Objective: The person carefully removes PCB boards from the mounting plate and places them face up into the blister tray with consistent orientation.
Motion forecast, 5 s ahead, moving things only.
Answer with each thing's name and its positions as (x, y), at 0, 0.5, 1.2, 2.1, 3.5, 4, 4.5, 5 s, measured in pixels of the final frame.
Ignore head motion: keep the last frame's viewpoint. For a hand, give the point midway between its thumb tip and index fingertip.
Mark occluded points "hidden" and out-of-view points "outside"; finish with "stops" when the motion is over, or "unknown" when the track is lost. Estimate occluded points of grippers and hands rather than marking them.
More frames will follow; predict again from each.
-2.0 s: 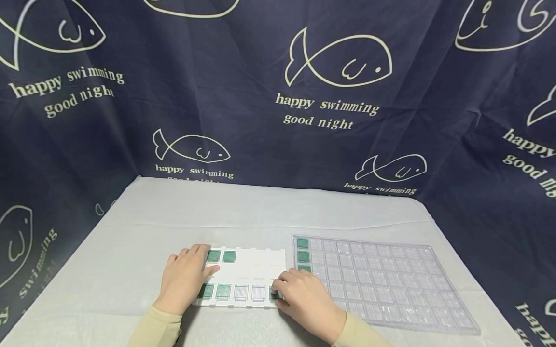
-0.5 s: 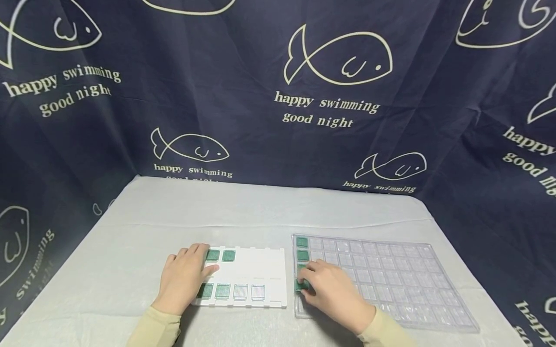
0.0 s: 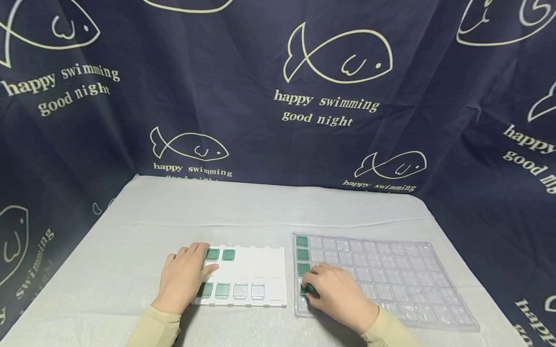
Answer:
right hand: (312, 294) (309, 290) (309, 291) (313, 291) (312, 290) (313, 287) (304, 286) (271, 293)

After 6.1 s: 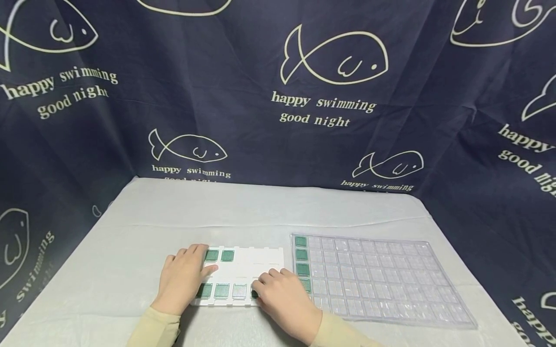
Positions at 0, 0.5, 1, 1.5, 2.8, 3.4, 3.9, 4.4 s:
small green square PCB: (256, 292) (256, 292) (256, 292) (257, 291) (275, 292) (301, 289) (308, 299) (306, 305)
right hand: (263, 296) (262, 296) (262, 296) (264, 295) (279, 297) (303, 294) (311, 303) (309, 311)

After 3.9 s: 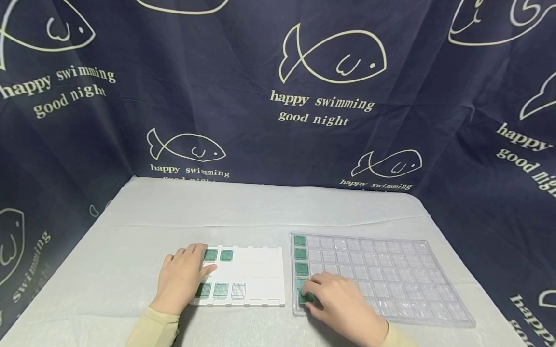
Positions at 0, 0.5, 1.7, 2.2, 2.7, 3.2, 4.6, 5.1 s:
right hand: (310, 302) (308, 310) (308, 307) (308, 304) (309, 300) (308, 300) (248, 293) (242, 298)

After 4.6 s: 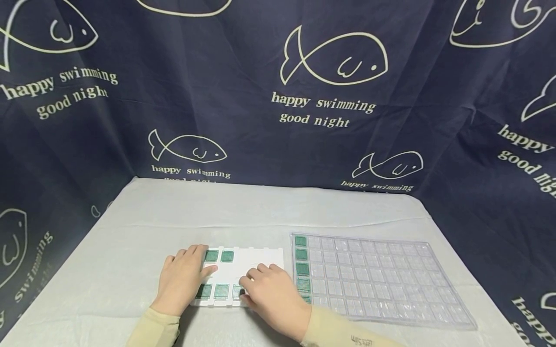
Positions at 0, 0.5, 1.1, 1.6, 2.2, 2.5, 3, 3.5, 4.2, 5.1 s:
small green square PCB: (238, 291) (237, 292) (235, 291) (236, 291) (236, 292) (236, 292) (236, 291) (236, 291) (247, 286) (303, 247)
right hand: (249, 294) (243, 299) (241, 295) (242, 295) (244, 296) (245, 297) (244, 296) (245, 297) (255, 289) (306, 251)

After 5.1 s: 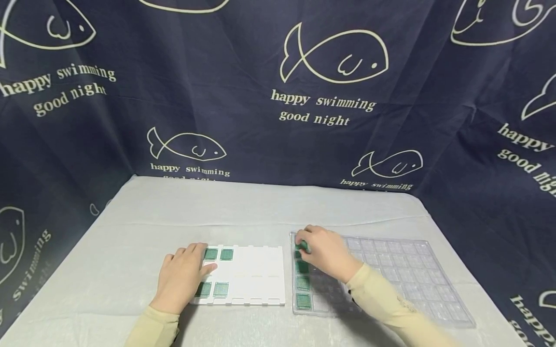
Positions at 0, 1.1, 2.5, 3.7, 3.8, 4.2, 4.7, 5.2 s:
small green square PCB: (302, 246) (317, 240) (316, 240) hidden hidden (314, 241) stops
right hand: (305, 249) (319, 245) (319, 243) (308, 238) (300, 238) (267, 241) (235, 252) (230, 258)

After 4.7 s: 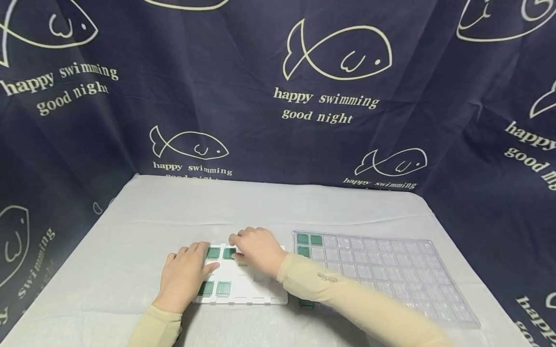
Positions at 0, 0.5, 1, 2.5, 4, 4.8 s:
small green square PCB: (228, 254) (228, 254) (227, 254) (233, 251) (298, 251) (322, 255)
right hand: (238, 251) (232, 257) (233, 258) (239, 255) (302, 256) (325, 259)

